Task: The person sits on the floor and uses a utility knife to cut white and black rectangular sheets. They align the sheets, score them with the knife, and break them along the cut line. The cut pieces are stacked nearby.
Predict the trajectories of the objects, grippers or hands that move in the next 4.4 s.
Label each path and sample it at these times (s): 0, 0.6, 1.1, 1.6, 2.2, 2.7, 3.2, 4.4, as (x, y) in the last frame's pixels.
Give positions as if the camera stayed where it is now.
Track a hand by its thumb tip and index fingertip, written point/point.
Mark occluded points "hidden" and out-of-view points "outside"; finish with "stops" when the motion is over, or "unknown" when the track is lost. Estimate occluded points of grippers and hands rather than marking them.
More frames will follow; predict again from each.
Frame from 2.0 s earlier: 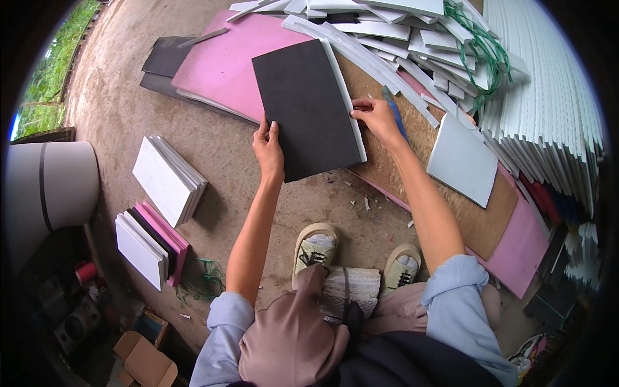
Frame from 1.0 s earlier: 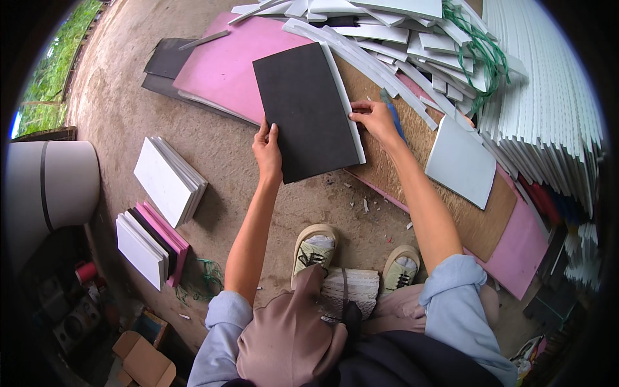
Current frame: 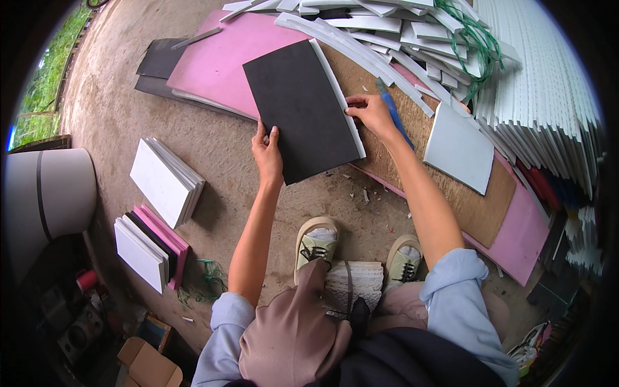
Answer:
blue utility knife: (393, 112) (388, 101) (321, 52) (344, 78) (373, 183) (328, 63) (331, 78) (377, 115)
left hand: (275, 127)/(263, 116) (321, 125)/(284, 77) (334, 131)/(304, 70) (336, 129)/(306, 70) (333, 124)/(303, 65) (336, 130)/(306, 70) (335, 130)/(304, 70) (325, 111)/(305, 85)
right hand: (346, 111)/(344, 102) (389, 109)/(404, 96) (323, 56)/(333, 57) (321, 64)/(331, 74) (369, 186)/(378, 185) (322, 57)/(331, 60) (318, 54)/(325, 52) (363, 111)/(375, 110)

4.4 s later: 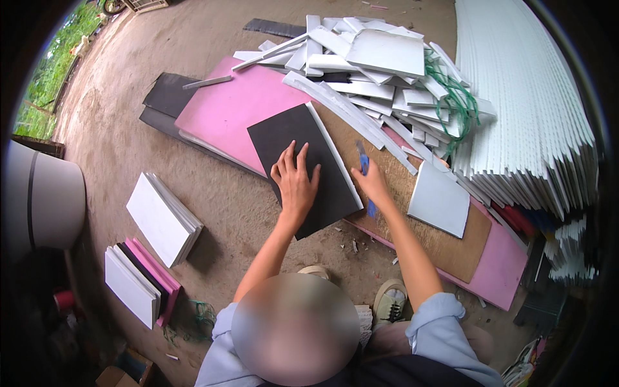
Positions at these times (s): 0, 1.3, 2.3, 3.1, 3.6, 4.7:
black rectangular sheet: (306, 166) (283, 228) stops
white rectangular foam sheet: (338, 157) (416, 175) (381, 190) (378, 186) (379, 187) (386, 187)
blue utility knife: (366, 174) (498, 176) (475, 209) (450, 206) (447, 209) (440, 225)
left hand: (320, 170)/(305, 146) (414, 136)/(396, 91) (432, 177)/(447, 146) (430, 167)/(433, 141) (426, 166)/(429, 139) (421, 171)/(425, 157)
right hand: (353, 170)/(362, 169) (489, 172)/(499, 163) (474, 200)/(473, 194) (444, 215)/(456, 205) (442, 214)/(453, 204) (440, 207)/(435, 211)

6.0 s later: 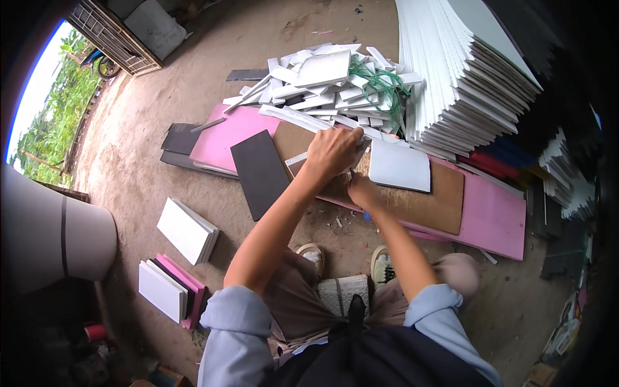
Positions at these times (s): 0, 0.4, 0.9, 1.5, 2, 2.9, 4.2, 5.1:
white rectangular foam sheet: (344, 168) (342, 164) (311, 176) (301, 157) (283, 133) (208, 209) (153, 299) (152, 273)
blue utility knife: (361, 198) (350, 188) (387, 180) (378, 153) (358, 155) (348, 158) stops
thin white foam strip: hidden hidden (337, 173) (339, 117) (374, 115) (374, 121) stops
left hand: (355, 146)/(350, 142) (356, 140)/(348, 131) (332, 142)/(325, 125) (272, 117)/(261, 104) (238, 146)/(234, 145) (224, 245)/(215, 239) (170, 304)/(160, 311) (263, 183)/(261, 176)
right hand: (352, 182)/(354, 181) (344, 196)/(352, 189) (387, 188)/(396, 182) (365, 155)/(375, 138) (357, 158)/(361, 152) (257, 213)/(250, 196) (178, 288)/(172, 275) (295, 181)/(295, 178)

